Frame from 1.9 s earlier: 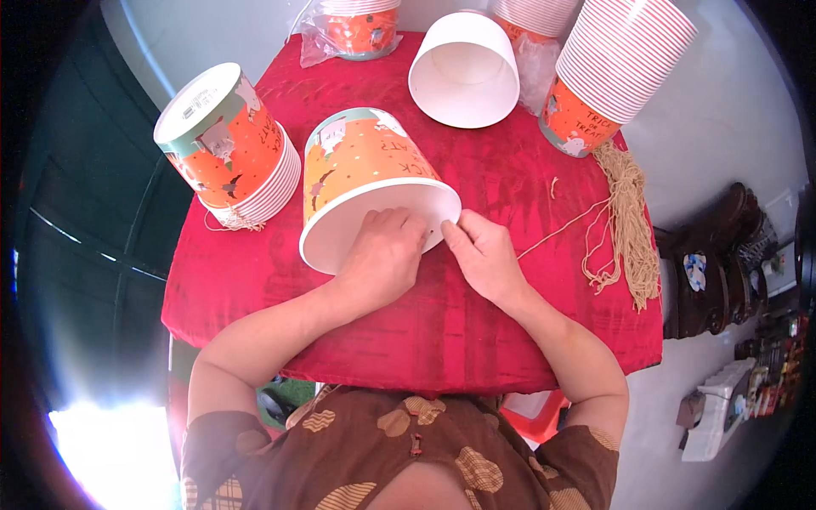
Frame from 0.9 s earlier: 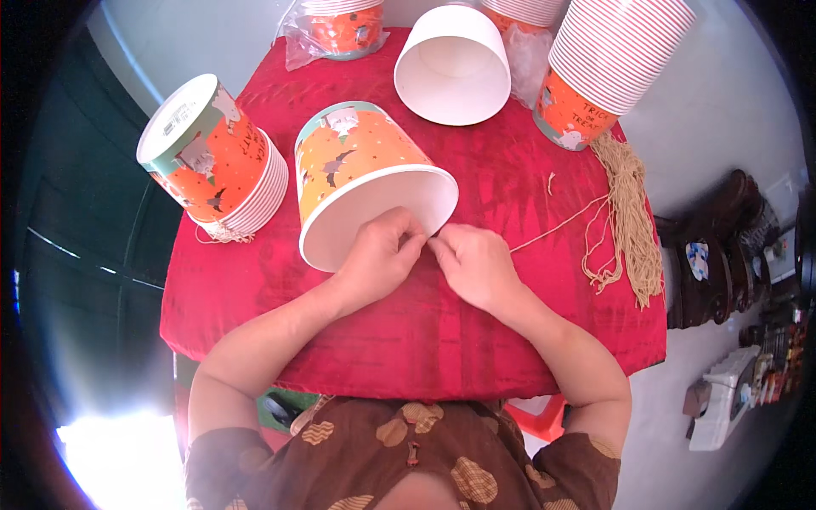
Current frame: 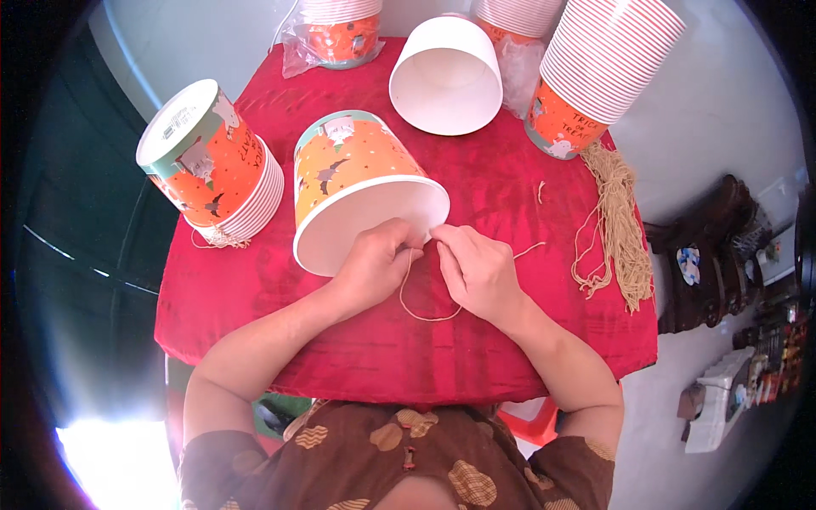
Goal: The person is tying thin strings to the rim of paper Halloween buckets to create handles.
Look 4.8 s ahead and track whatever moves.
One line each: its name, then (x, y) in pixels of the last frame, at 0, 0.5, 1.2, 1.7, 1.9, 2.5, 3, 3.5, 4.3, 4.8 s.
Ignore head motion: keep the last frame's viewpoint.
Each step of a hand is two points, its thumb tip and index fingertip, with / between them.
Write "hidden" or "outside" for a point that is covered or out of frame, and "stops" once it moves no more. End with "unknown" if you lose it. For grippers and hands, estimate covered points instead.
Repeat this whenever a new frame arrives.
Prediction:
orange Halloween paper bucket: (365, 189) (366, 187) (368, 184) (370, 180) (368, 182) (369, 190) (371, 189) (379, 179) stops
thin tan string: (427, 320) (430, 317) (431, 313) (442, 310) stops
left hand: (417, 253)/(413, 248) (418, 250)/(414, 246) (416, 244)/(407, 243) (418, 232)/(412, 234) (420, 230)/(414, 232) (414, 247)/(413, 244) (411, 245)/(412, 239) (408, 241)/(416, 228) (410, 245)/(403, 235) (406, 243)/(400, 238)
right hand: (441, 249)/(441, 242) (433, 242)/(426, 229) (427, 240)/(433, 237) (426, 242)/(432, 239) (429, 243)/(432, 239) (433, 236)/(432, 229) (432, 235)/(428, 223) (433, 233)/(429, 220) (430, 237)/(427, 226) (428, 245)/(432, 239)

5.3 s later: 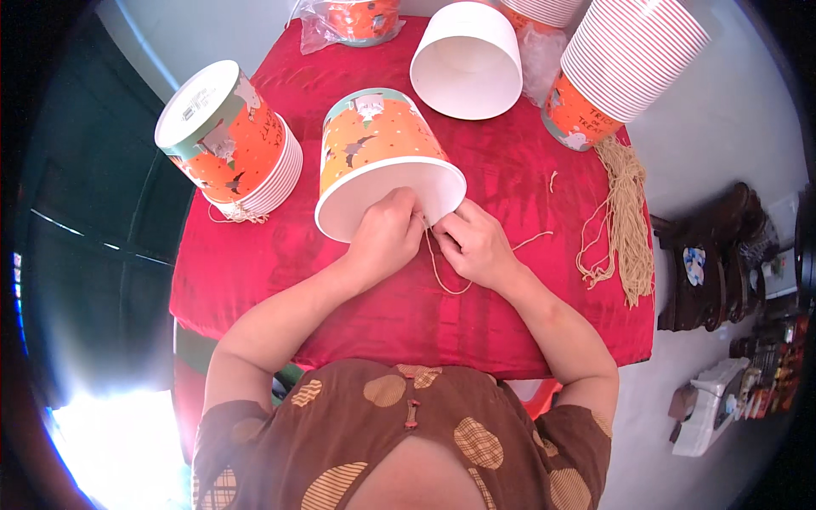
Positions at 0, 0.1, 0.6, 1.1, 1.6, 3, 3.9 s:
thin tan string: (453, 293) (453, 293) (449, 287) (454, 275) (453, 275) (455, 275) (524, 243)
left hand: (414, 214)/(412, 211) (413, 212)/(411, 209) (415, 208)/(411, 204) (426, 208)/(423, 218) stops
right hand: (442, 235)/(445, 228) (443, 237)/(445, 229) (442, 245)/(447, 242) (444, 236)/(446, 231) (447, 228)/(446, 221) (481, 214)/(487, 211) (452, 228)/(455, 224)

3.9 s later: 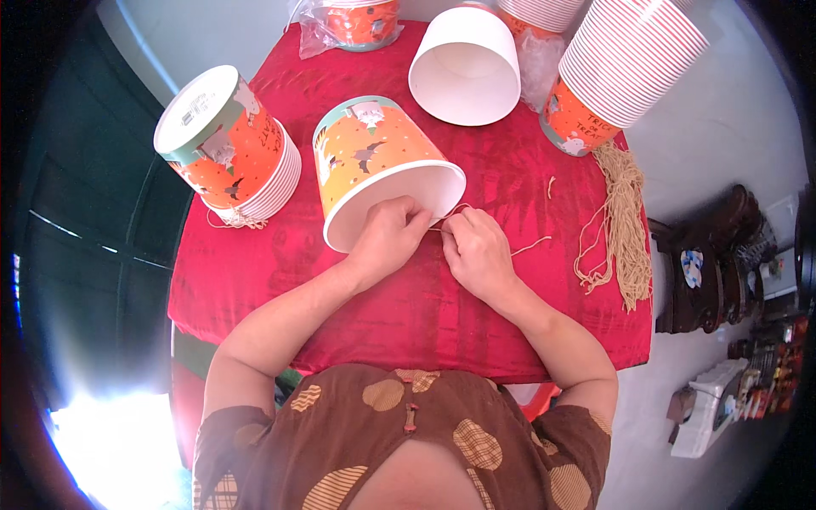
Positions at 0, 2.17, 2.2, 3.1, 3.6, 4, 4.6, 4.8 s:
left hand: (426, 212)/(421, 222) (420, 217)/(419, 223) (420, 216)/(418, 222) (415, 208)/(421, 221) (410, 226)/(408, 220) stops
right hand: (451, 234)/(454, 230) (429, 233)/(434, 219) (430, 233)/(435, 219) (429, 223)/(438, 228) (429, 225)/(433, 223) (429, 224)/(435, 220) (425, 232)/(433, 235) (427, 233)/(434, 236)

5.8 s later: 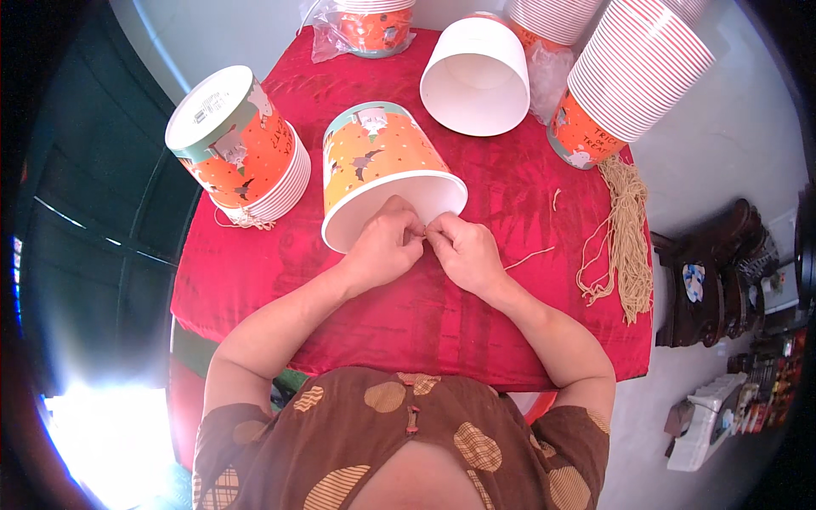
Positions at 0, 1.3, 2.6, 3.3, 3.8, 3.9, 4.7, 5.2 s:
orange Halloween paper bucket: (389, 176) (381, 176) (380, 174) (381, 175) (427, 171) (438, 168) (438, 166) (428, 145)
thin tan string: (519, 263) (518, 264) (518, 264) (523, 260) (473, 274) (473, 274) (475, 277) (472, 250)
left hand: (415, 239)/(416, 236) (411, 227)/(406, 228) (411, 224)/(404, 222) (416, 243)/(412, 243) (445, 277)/(428, 272) (444, 278)/(424, 276) (392, 211)/(385, 227) (378, 195)/(382, 222)
right hand: (431, 235)/(434, 232) (445, 251)/(443, 243) (446, 252)/(441, 244) (445, 233)/(451, 241) (499, 183)/(508, 197) (509, 178)/(517, 186) (503, 186)/(508, 161) (475, 203)/(475, 197)

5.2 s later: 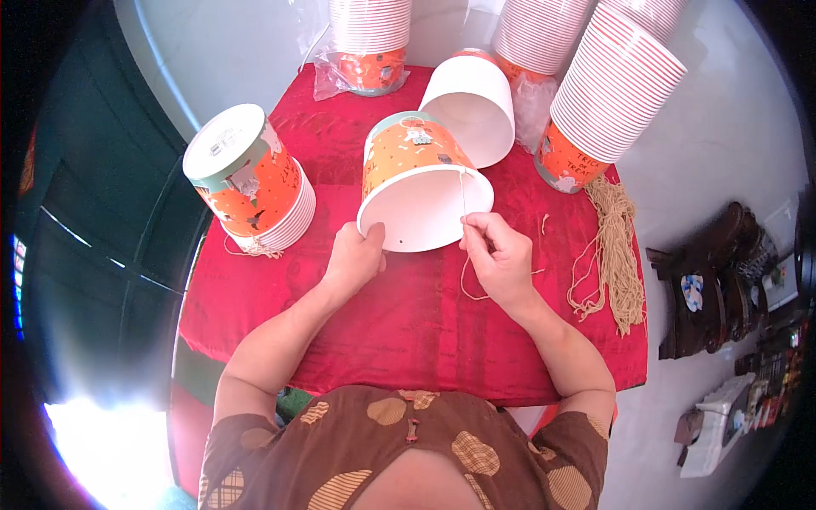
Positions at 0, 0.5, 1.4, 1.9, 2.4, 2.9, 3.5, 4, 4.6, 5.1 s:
orange Halloween paper bucket: (422, 180) (400, 163) (356, 150) (384, 166) (368, 168) (381, 174) (383, 175) (383, 175) (389, 177) (381, 175)
thin tan string: (464, 274) (431, 240) (409, 227) (404, 250) (414, 246) (404, 260) stops
left hand: (377, 227)/(382, 252) (376, 217)/(385, 219) (371, 209)/(389, 212) (390, 221)/(403, 221) (386, 219)/(403, 218) (392, 226)/(416, 227) (390, 226)/(414, 224) (392, 226)/(417, 227) (396, 228)/(415, 225) (389, 224)/(415, 228)
right hand: (465, 231)/(466, 226) (439, 259)/(439, 256) (468, 226)/(460, 217) (470, 220)/(468, 206) (455, 233)/(451, 220) (458, 233)/(454, 225) (452, 238)/(447, 233) (454, 236)/(451, 231) (442, 246)/(442, 239) (440, 249)/(441, 250)

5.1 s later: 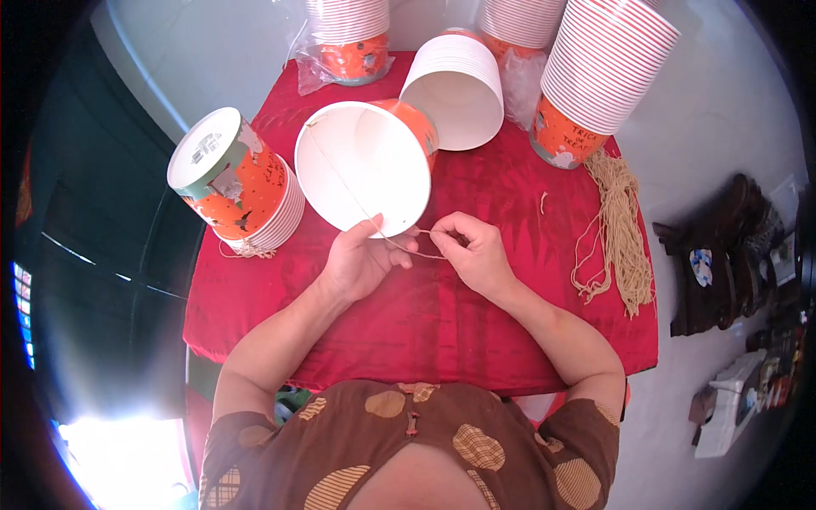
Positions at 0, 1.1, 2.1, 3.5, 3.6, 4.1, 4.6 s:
orange Halloween paper bucket: (367, 164) (382, 172) (385, 175) (407, 173) (404, 177) (364, 181) (371, 187)
thin tan string: (400, 247) (379, 253) (380, 254) (415, 262) (420, 262) (407, 238) (409, 242)
left hand: (379, 215)/(407, 216) (377, 220)/(422, 248) (383, 224)/(413, 267) (431, 281)/(432, 291) (435, 295)/(433, 294) (405, 249)/(406, 232) (390, 257)/(390, 225)
right hand: (434, 236)/(436, 237) (427, 247)/(440, 250) (429, 246)/(434, 249) (443, 219)/(440, 239) (440, 220)/(439, 240) (421, 240)/(418, 238) (442, 231)/(442, 228)

